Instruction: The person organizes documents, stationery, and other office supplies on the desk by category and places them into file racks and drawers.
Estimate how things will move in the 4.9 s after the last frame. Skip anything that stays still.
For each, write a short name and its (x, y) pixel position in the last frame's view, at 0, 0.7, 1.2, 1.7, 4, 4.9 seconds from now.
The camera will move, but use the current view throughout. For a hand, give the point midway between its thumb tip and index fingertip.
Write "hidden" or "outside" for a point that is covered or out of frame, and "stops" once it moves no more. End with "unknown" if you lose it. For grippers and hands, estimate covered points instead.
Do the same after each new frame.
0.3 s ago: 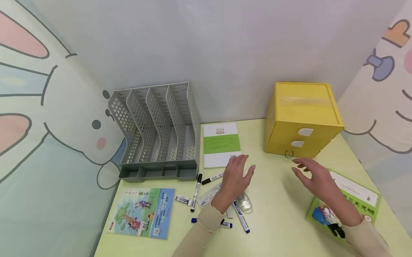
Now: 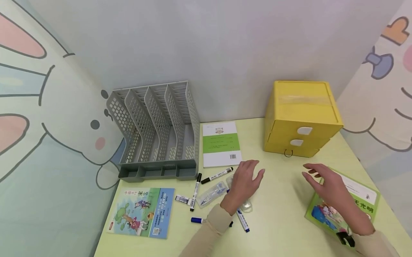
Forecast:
green illustrated storybook: (348, 205) (348, 205) (348, 205) (348, 205) (342, 206) (336, 192)
left hand: (263, 168) (292, 180) (310, 189) (319, 196) (316, 203) (308, 194)
right hand: (307, 174) (337, 188) (360, 199) (376, 215) (379, 217) (370, 198)

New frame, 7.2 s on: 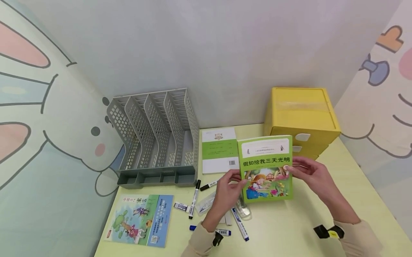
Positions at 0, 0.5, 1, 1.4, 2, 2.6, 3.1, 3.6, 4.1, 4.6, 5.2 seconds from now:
green illustrated storybook: (266, 169) (250, 163) (236, 159) (225, 156) (211, 150) (183, 141) (172, 136) (171, 131) (173, 128) (174, 127) (176, 128)
left hand: (248, 179) (233, 175) (220, 174) (212, 172) (199, 169) (178, 162) (168, 157) (168, 151) (170, 144) (170, 139) (173, 141)
right hand: (291, 167) (273, 159) (257, 152) (243, 147) (227, 140) (219, 146) (206, 156) (198, 158) (193, 159) stops

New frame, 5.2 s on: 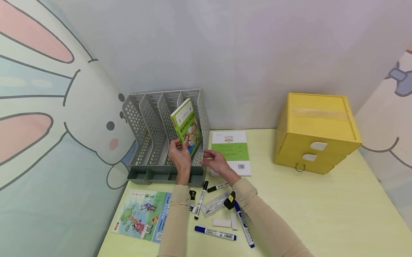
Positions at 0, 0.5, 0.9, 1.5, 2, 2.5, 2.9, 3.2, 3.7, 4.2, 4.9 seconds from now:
left hand: (183, 141) (185, 143) (184, 139) (184, 137) (184, 137) (184, 138) (182, 143) (188, 147) (202, 161) (202, 167) (201, 168)
right hand: (202, 158) (202, 157) (202, 157) (202, 158) (202, 158) (202, 158) (203, 158) (208, 156) (224, 153) (242, 154) (249, 158)

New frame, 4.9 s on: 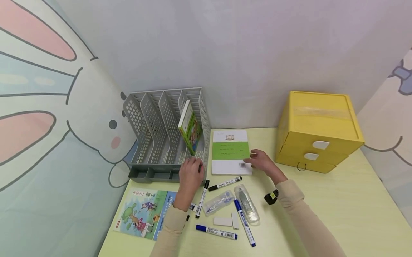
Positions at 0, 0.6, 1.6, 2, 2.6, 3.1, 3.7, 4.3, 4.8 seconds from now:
white book with green band: (231, 151) (228, 151) (227, 150) (226, 150) (227, 149) (230, 148) (231, 147) (233, 141) (229, 139)
left hand: (202, 167) (202, 168) (203, 168) (203, 168) (203, 168) (203, 168) (206, 164) (232, 145) (239, 141)
right hand: (250, 157) (247, 156) (245, 154) (245, 154) (246, 153) (247, 151) (250, 149) (253, 147) (245, 151)

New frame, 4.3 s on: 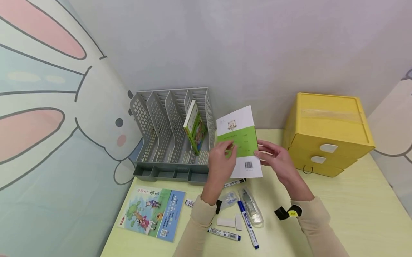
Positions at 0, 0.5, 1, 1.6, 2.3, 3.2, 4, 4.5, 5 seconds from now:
white book with green band: (238, 142) (235, 139) (227, 135) (221, 137) (215, 140) (194, 132) (193, 124) stops
left hand: (237, 145) (244, 142) (238, 142) (228, 148) (208, 156) (187, 149) (189, 135) stops
right hand: (258, 148) (251, 152) (241, 159) (233, 166) (230, 165) (226, 160) (218, 159) (213, 158) (209, 157)

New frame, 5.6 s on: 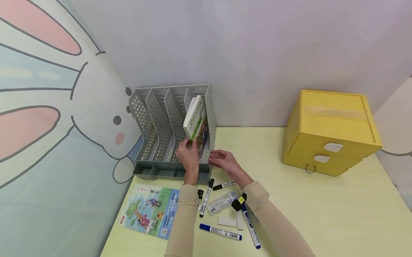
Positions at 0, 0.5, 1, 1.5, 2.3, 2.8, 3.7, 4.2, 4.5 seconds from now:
left hand: (193, 139) (193, 138) (193, 138) (193, 139) (186, 153) (178, 167) (154, 197) (143, 215) (136, 228)

